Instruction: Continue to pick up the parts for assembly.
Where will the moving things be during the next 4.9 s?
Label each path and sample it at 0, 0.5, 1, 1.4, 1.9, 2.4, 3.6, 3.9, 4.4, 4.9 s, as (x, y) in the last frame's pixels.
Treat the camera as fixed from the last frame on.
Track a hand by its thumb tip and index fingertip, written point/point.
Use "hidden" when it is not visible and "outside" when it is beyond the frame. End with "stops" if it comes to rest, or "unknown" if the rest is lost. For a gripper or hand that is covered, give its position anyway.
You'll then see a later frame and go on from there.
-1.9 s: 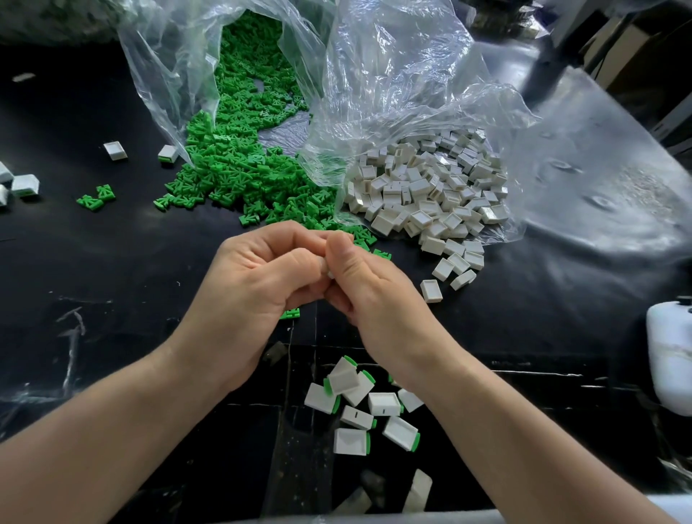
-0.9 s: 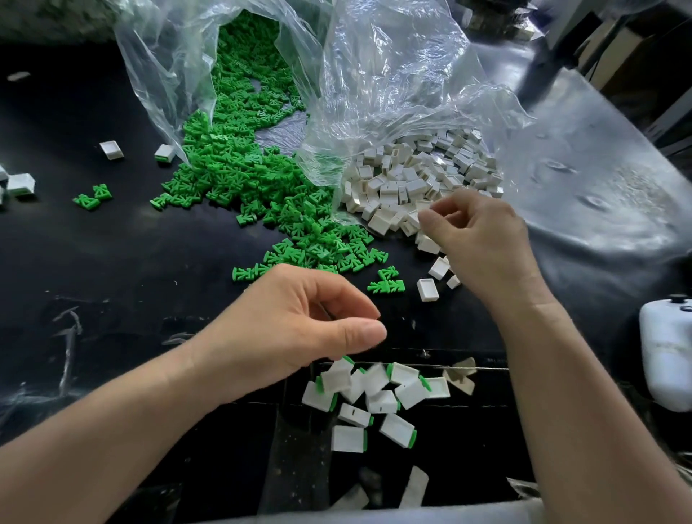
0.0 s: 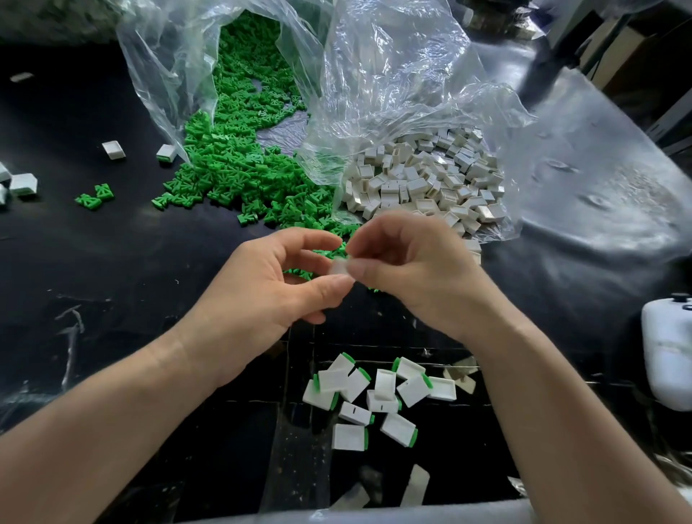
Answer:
white plastic housing: (339, 267) (329, 273) (325, 263) (313, 255) (320, 257) (318, 258) (328, 264) stops
green plastic clip: (376, 286) (375, 286) (372, 268) (354, 242) (376, 225) hidden (488, 254) stops
green plastic clip: (406, 297) (406, 297) (406, 297) (406, 297) (406, 297) (406, 297) (348, 257) (351, 246) (346, 252) (342, 257)
left hand: (353, 283)/(354, 245) (331, 284)/(342, 268) (338, 281)/(348, 254) (330, 264)/(329, 247) (331, 267)/(329, 250) (329, 269)/(327, 251) (337, 280)/(336, 261) (341, 281)/(335, 266) (344, 282)/(337, 270) (341, 271)/(348, 274)
right hand: (337, 266)/(340, 256) (371, 273)/(365, 271) (371, 259)/(374, 262) (348, 245)/(345, 234) (369, 230)/(365, 219) (471, 217)/(458, 203) (336, 268)/(326, 247) (339, 246)/(348, 245) (324, 247)/(334, 249) (337, 252)/(344, 252)

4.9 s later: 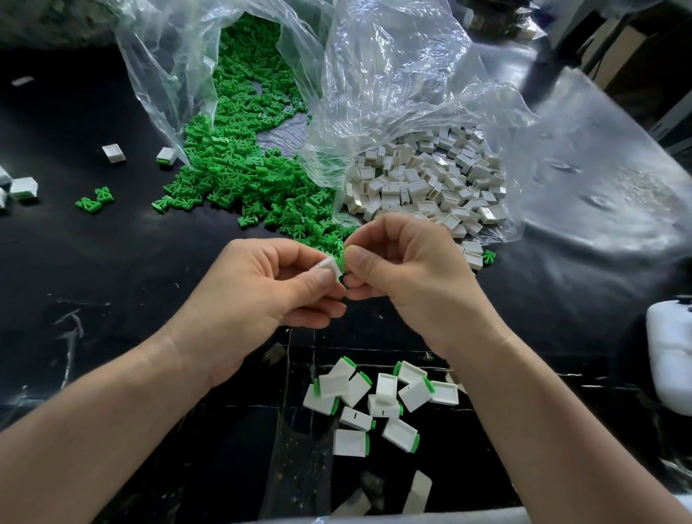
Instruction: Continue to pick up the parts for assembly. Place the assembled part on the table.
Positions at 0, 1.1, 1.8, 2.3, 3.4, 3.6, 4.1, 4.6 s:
left hand: (341, 274)/(348, 277) (344, 272)/(351, 274) (348, 269)/(368, 249) (345, 274)/(364, 253) (345, 276)/(358, 257) (347, 281)/(365, 256) (346, 287)/(362, 264) (331, 266)/(361, 265)
right hand: (337, 254)/(344, 255) (334, 246)/(346, 285) (344, 219)/(303, 298) (336, 230)/(292, 280) (333, 215)/(272, 250) (320, 227)/(319, 283) (320, 226)/(304, 283) (323, 234)/(285, 288)

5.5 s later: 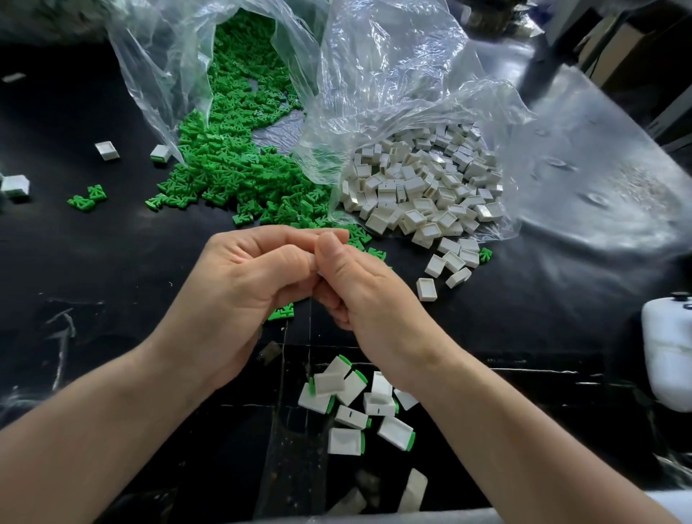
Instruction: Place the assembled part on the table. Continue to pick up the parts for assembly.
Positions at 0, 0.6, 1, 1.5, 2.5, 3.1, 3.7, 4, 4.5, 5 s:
white plastic housing: (326, 270) (325, 270) (357, 392) stops
white plastic housing: (426, 288) (426, 288) (426, 288) (432, 293) (325, 263) (329, 266) (322, 261) (320, 264) (327, 270) (331, 249)
green plastic clip: hidden hidden (387, 275) (387, 275) (387, 272) (345, 249) (335, 254) (335, 262) (339, 255) (344, 247)
left hand: (316, 266)/(355, 252) (321, 264)/(352, 266) (410, 374)/(399, 348) (350, 290)/(356, 290) (336, 270)/(347, 264) (338, 276)/(346, 274) (334, 267)/(339, 266) (336, 271)/(341, 268) (338, 284)/(346, 277) (353, 272)/(361, 257)
right hand: (308, 234)/(301, 285) (316, 220)/(306, 312) (387, 252)/(404, 257) (422, 267)/(400, 246) (370, 270)/(381, 258) (347, 233)/(339, 238) (334, 241)/(333, 268) (332, 247)/(350, 277) (329, 260)/(350, 288) (346, 209)/(299, 279)

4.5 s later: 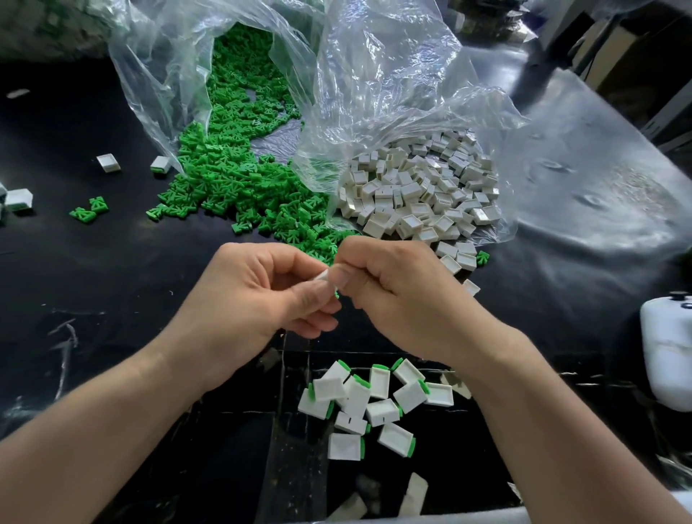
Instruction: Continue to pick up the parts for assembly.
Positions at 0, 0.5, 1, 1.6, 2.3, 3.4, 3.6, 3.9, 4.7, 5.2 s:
white plastic housing: (322, 277) (326, 256) (329, 261) (328, 260) (318, 277) (364, 345) (465, 454) stops
white plastic housing: (430, 269) (430, 269) (430, 269) (430, 269) (430, 269) hidden hidden (424, 259) (323, 279) (321, 271)
green plastic clip: (335, 262) (339, 254) (334, 258) (335, 257) hidden (376, 330) hidden hidden hidden hidden
green plastic clip: (373, 261) (373, 261) (373, 261) (373, 261) (373, 261) (373, 261) (373, 261) (373, 261) (370, 261) (347, 247)
left hand: (335, 290)/(343, 283) (349, 278)/(357, 264) (336, 274)/(356, 259) (354, 292)/(356, 261) (316, 274)/(338, 245) (390, 335)/(383, 322) (355, 296)/(362, 299) (340, 287)/(350, 284) (330, 293)/(343, 273) (334, 289)/(330, 269)
right hand: (326, 267)/(348, 294) (341, 216)/(296, 286) (333, 219)/(287, 286) (329, 219)/(277, 264) (312, 241)/(302, 302) (388, 240)/(398, 235) (425, 258)/(410, 235) (415, 253)/(403, 234) (370, 256)/(366, 245) (342, 249)/(354, 236)

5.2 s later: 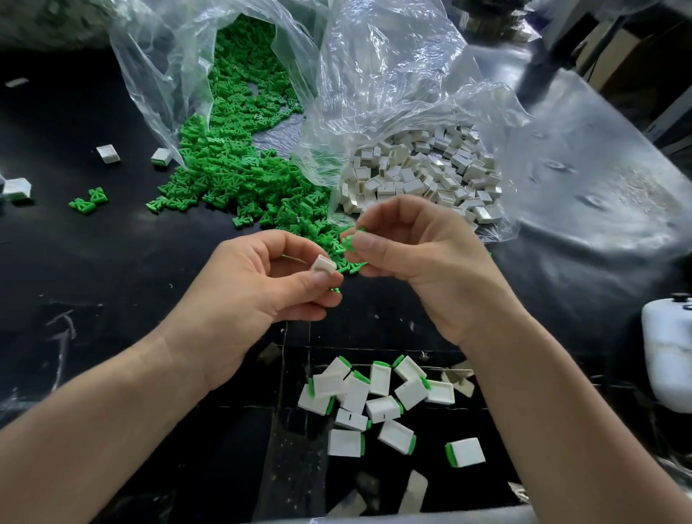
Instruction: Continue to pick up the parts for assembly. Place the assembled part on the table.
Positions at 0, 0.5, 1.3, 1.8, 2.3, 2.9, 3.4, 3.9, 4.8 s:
white plastic housing: (323, 266) (324, 264) (322, 260) (321, 264) (319, 260) (324, 266) (321, 267) (331, 290) (326, 248)
green plastic clip: (350, 242) (337, 256) (344, 244) (334, 260) (328, 258) (332, 268) (327, 269) (340, 292) (338, 240)
left hand: (337, 283)/(332, 264) (338, 277)/(335, 260) (336, 273)/(330, 257) (337, 279)/(331, 264) (329, 273)/(328, 246) (340, 286)/(330, 212) (341, 280)/(322, 212) (340, 302)/(340, 243) (344, 278)/(326, 199)
right hand: (345, 244)/(357, 231) (335, 250)/(343, 244) (338, 241)/(349, 230) (331, 250)/(329, 247) (326, 245)/(341, 274) (325, 253)/(338, 277) (322, 255)/(335, 280) (338, 277)/(353, 316) (356, 213)/(303, 285)

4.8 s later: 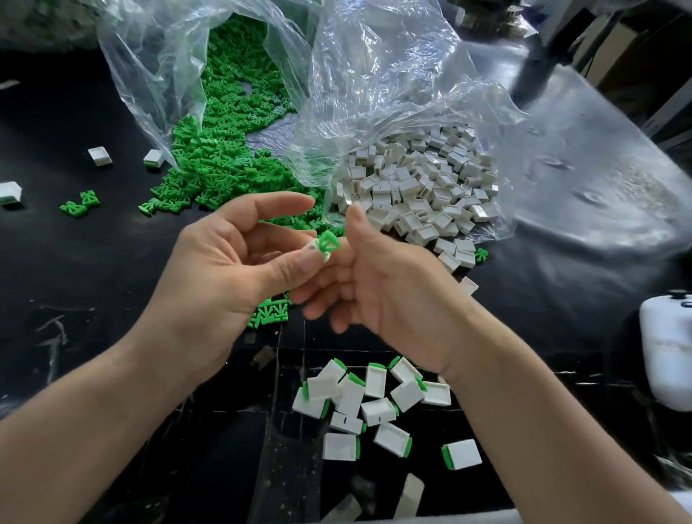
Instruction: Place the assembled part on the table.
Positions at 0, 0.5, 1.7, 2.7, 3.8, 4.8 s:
white plastic housing: (317, 250) (315, 257) (312, 242) (306, 263) (319, 270) (132, 163)
left hand: (335, 281)/(317, 200) (328, 272)/(325, 209) (326, 262)/(322, 197) (319, 282)/(324, 230) (332, 283)/(337, 250) (213, 198)/(214, 170)
right hand: (347, 214)/(295, 287) (322, 221)/(315, 276) (330, 220)/(267, 245) (315, 260)/(328, 277) (326, 272)/(330, 288) (408, 224)/(413, 193)

